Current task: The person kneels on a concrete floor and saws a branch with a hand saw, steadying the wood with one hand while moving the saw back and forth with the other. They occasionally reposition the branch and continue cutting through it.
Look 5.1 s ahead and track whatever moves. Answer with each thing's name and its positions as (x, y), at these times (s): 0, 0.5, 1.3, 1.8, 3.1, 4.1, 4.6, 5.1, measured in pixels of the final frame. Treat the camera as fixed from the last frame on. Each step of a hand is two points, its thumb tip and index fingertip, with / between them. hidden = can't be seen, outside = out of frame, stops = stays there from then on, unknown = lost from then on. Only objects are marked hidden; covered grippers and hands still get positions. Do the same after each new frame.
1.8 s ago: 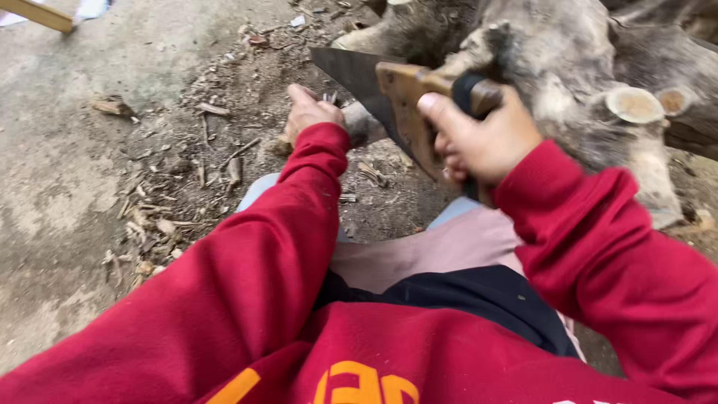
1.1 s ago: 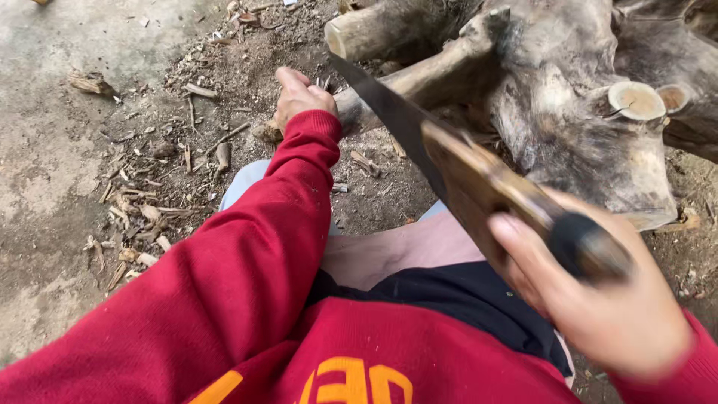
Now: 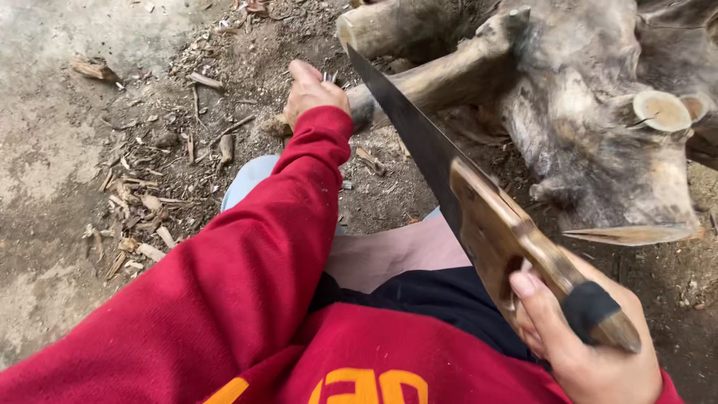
hand saw with wooden handle: (468, 200) (462, 186) (424, 118) (417, 109) (478, 170) (440, 156) (415, 130) (409, 108)
right hand: (512, 272)/(502, 226) (509, 260)/(499, 237) (467, 162)/(478, 176) (459, 144)/(468, 163) (551, 229)/(573, 262) (475, 228)/(469, 203) (449, 196)/(444, 181) (445, 153)/(450, 162)

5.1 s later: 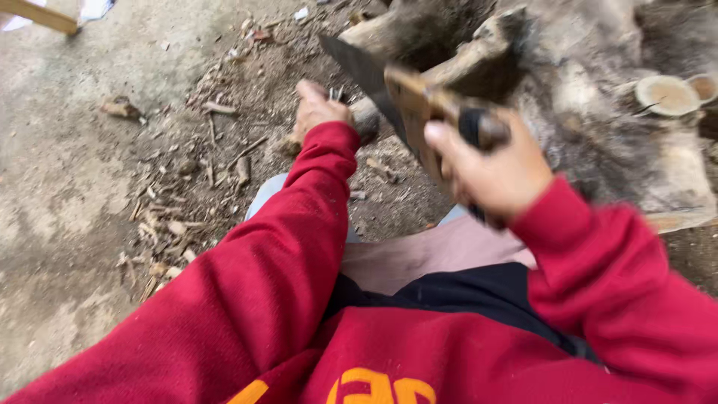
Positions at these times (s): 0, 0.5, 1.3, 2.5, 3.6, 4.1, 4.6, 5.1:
hand saw with wooden handle: (404, 103) (404, 107) (496, 170) (502, 185) (482, 189) (468, 178) (446, 163) (436, 153)
right hand: (442, 144)/(448, 153) (438, 141)/(440, 141) (568, 208)/(615, 262) (580, 238)/(585, 245) (534, 253)/(528, 238) (518, 243)/(509, 205) (493, 235)/(489, 206) (479, 223)/(472, 195)

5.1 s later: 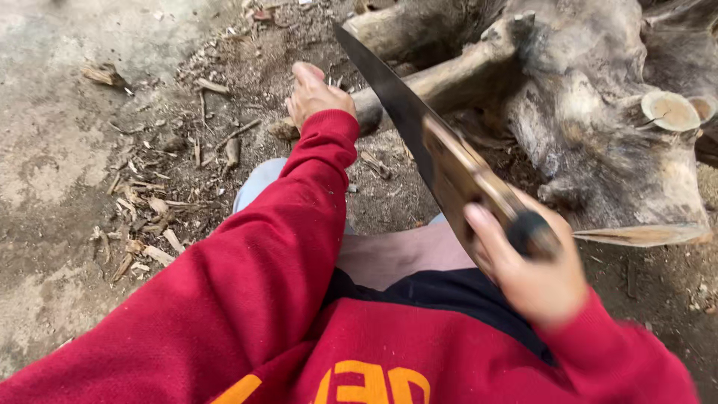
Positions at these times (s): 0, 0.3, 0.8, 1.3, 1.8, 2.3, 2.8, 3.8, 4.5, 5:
hand saw with wooden handle: (438, 151) (416, 112) (432, 134) (478, 172) (486, 158) (498, 141) (460, 138) (398, 97) (405, 113) (398, 94)
left hand: (325, 88)/(314, 73) (325, 87)/(314, 74) (326, 88)/(314, 77) (323, 95)/(314, 80) (326, 97)/(316, 82) (328, 91)/(318, 76) (325, 91)/(310, 73) (328, 98)/(316, 80) (328, 105)/(315, 86) (335, 101)/(320, 81)
right hand: (476, 225)/(470, 196) (449, 158)/(450, 157) (467, 177)/(468, 173) (539, 202)/(534, 218) (559, 178)/(579, 225) (582, 149)/(574, 191) (521, 164)/(539, 206) (423, 121)/(432, 140) (445, 159)/(454, 175) (419, 126)/(428, 147)

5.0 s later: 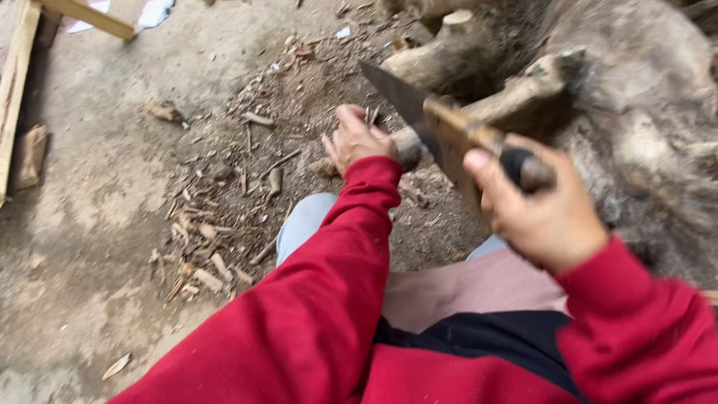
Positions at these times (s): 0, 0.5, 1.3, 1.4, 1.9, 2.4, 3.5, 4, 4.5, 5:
hand saw with wooden handle: (442, 132) (508, 203) (452, 128) (459, 138) (461, 143) (474, 150) (471, 158) (515, 203) (529, 239) (527, 255)
right hand: (465, 165)/(474, 185) (568, 260)/(562, 250) (477, 136)/(496, 172) (491, 162)/(517, 197) (490, 167)/(499, 186) (519, 173)/(545, 208) (520, 214)/(523, 227) (559, 250)/(544, 246) (580, 322)/(570, 288) (572, 336)/(562, 293)

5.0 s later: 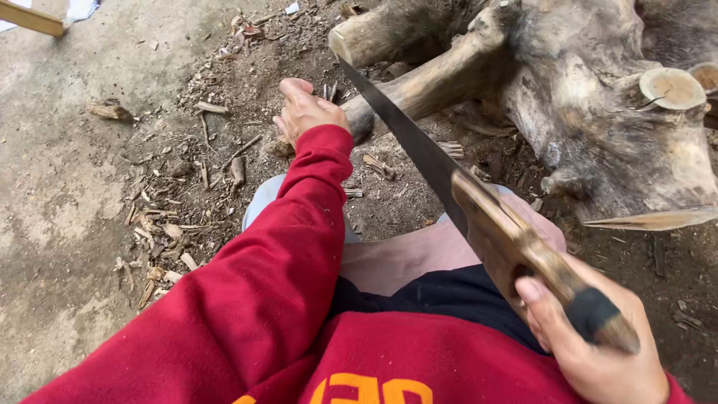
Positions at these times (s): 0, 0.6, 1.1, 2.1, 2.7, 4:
hand saw with wooden handle: (469, 204) (478, 215) (412, 134) (393, 107) (387, 96) (414, 142)
right hand: (512, 272)/(503, 235) (534, 292)/(522, 262) (439, 170)/(443, 181) (419, 125)/(430, 141) (407, 112)/(416, 134) (461, 208)/(457, 196)

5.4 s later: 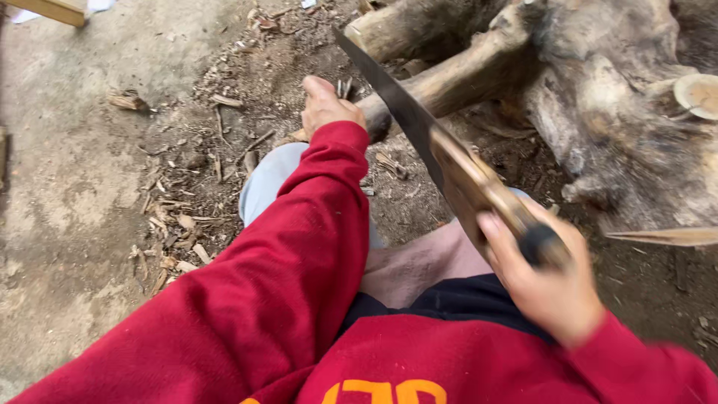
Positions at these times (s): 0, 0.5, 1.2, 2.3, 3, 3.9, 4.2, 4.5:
hand saw with wooden handle: (444, 160) (463, 167) (405, 101) (413, 106) (403, 102) (451, 162) (450, 158) (417, 119)
right hand: (487, 223)/(485, 204) (511, 222)/(508, 216) (422, 113)/(440, 146) (451, 138)/(463, 161) (439, 146)/(444, 150) (496, 219)/(493, 202) (506, 237)/(505, 208) (461, 186)/(461, 180)

